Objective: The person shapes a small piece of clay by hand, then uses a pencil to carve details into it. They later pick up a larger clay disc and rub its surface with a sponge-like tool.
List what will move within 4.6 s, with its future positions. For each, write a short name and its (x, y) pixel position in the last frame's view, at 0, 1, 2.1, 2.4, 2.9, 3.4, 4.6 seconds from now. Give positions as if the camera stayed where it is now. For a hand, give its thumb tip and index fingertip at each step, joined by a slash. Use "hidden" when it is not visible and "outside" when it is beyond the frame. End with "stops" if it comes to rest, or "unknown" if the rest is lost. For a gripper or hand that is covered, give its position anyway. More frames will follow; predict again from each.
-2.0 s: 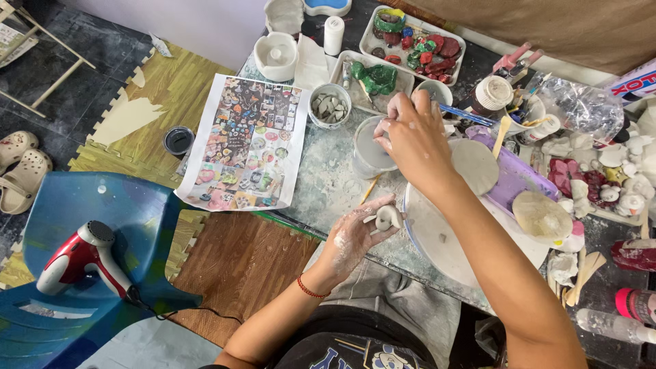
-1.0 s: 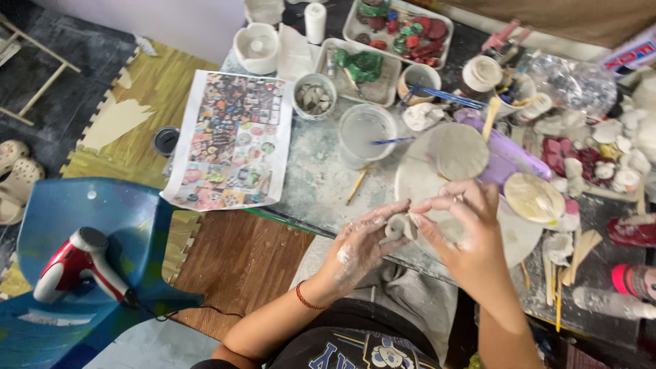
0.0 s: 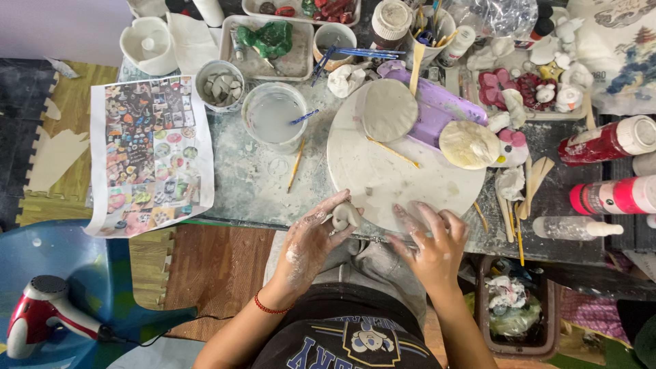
small gray clay figure: (345, 215) (348, 219) (346, 219) (347, 218) (314, 211) (307, 208) (345, 211)
tiny bit of gray clay: (397, 209) (395, 211) (391, 211) (390, 211) (351, 191) hidden (391, 207)
left hand: (312, 212)/(343, 195) (306, 216)/(347, 200) (315, 213)/(348, 199) (310, 213)/(348, 198) (285, 211)/(310, 190) (276, 207)/(310, 188) (310, 209)/(344, 191)
right hand: (386, 236)/(402, 214) (388, 234)/(401, 214) (388, 236)/(398, 210) (393, 236)/(392, 210) (370, 197)/(369, 158) (266, 128)/(288, 129) (381, 231)/(397, 205)

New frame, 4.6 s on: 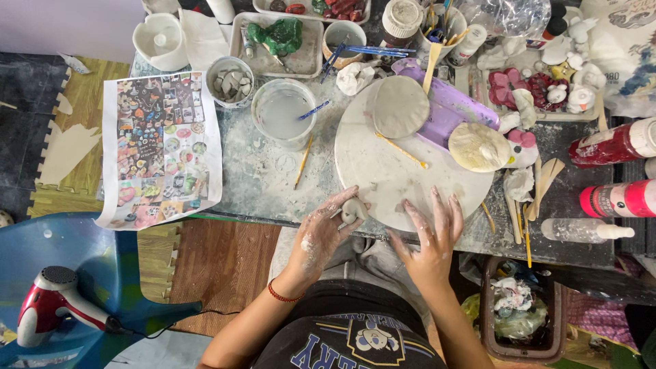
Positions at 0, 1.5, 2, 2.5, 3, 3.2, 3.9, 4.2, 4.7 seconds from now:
right hand: (389, 230)/(407, 205) (388, 228)/(398, 213) (384, 238)/(404, 208) (385, 227)/(396, 207) (388, 227)/(403, 212) (386, 227)/(399, 203) (387, 226)/(393, 214) (388, 236)/(407, 214) (388, 230)/(399, 212)

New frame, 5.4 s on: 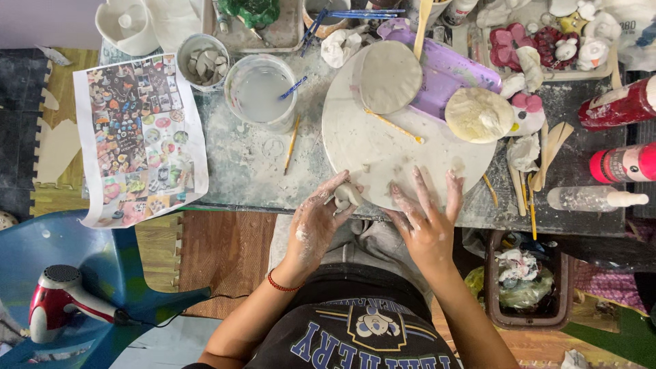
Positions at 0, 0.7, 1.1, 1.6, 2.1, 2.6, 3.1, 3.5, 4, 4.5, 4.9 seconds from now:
right hand: (390, 211)/(395, 191) (387, 213)/(395, 196) (389, 215)/(403, 197) (386, 213)/(393, 189) (388, 225)/(404, 200) (390, 215)/(402, 191) (396, 213)/(401, 196) (395, 214)/(405, 193) (386, 224)/(401, 191) (384, 225)/(396, 194) (392, 228)/(403, 198)

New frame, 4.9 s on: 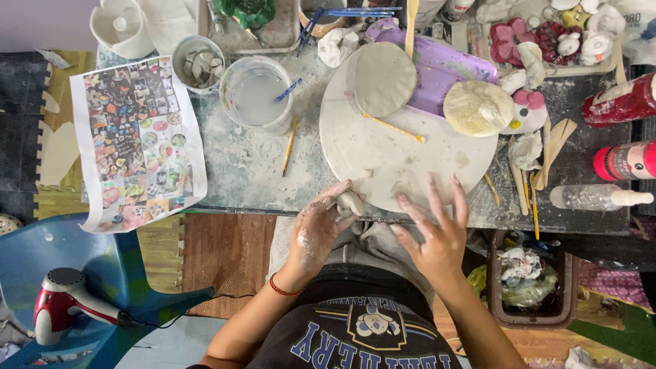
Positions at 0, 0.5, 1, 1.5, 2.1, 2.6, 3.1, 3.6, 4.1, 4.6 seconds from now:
small gray clay figure: (351, 204) (351, 205) (347, 205) (347, 204) (345, 204) (330, 197) (332, 197) (332, 198) (334, 197) (294, 190)
tiny bit of gray clay: (398, 191) (398, 190) (399, 190) (398, 191) (397, 186) (380, 193) (385, 189) (386, 192) (386, 192) hidden
left hand: (320, 199)/(346, 186) (324, 200)/(352, 186) (314, 198)/(348, 184) (317, 196)/(348, 183) (311, 196)/(348, 183) (302, 190)/(334, 174) (305, 194)/(331, 173) (305, 194)/(336, 176) (300, 194)/(335, 176) (264, 192)/(293, 170)
right hand: (390, 227)/(401, 196) (388, 225)/(398, 195) (402, 215)/(412, 185) (396, 224)/(403, 193) (394, 216)/(403, 184) (383, 220)/(387, 193) (386, 218)/(392, 193) (385, 217)/(389, 190) (388, 221)/(395, 194) (244, 155)/(254, 106)

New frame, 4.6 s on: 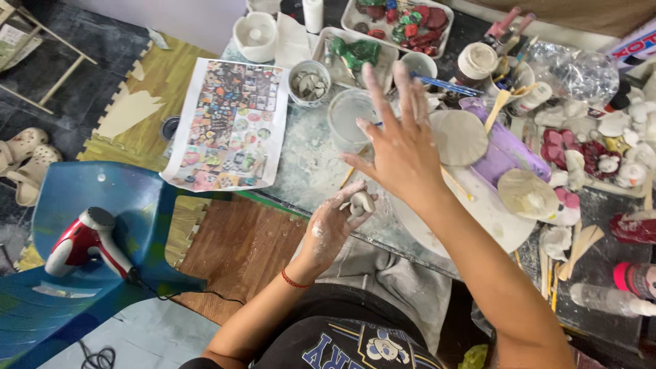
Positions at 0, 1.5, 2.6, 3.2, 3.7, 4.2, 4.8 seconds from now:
small gray clay figure: (361, 203) (404, 220) (403, 224) (404, 226) stops
left hand: (338, 196)/(364, 187) (385, 211)/(409, 206) (384, 212)/(408, 208) (381, 215)/(408, 212) stops
right hand: (342, 159)/(361, 125) (422, 259)/(439, 233) (423, 266)/(441, 240) (418, 264)/(438, 238) (427, 266)/(446, 239) (431, 267)/(444, 240) (424, 265)/(442, 238)

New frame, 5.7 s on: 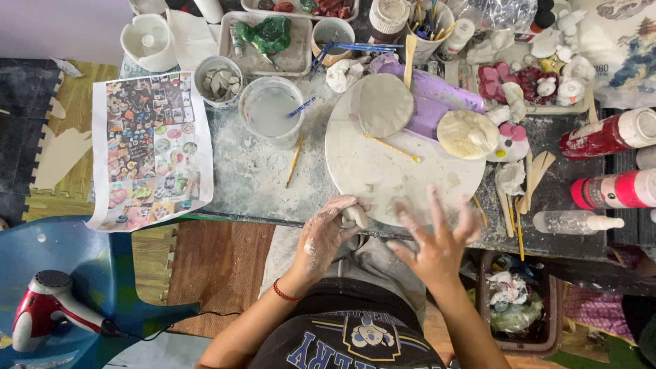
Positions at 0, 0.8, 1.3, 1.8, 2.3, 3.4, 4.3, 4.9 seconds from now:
right hand: (387, 243)/(399, 208) (389, 241)/(401, 203) (390, 240)/(406, 206) (391, 239)/(405, 206) (396, 238)/(405, 206) (397, 238)/(409, 202) (405, 241)/(411, 202) (398, 248)/(410, 212)

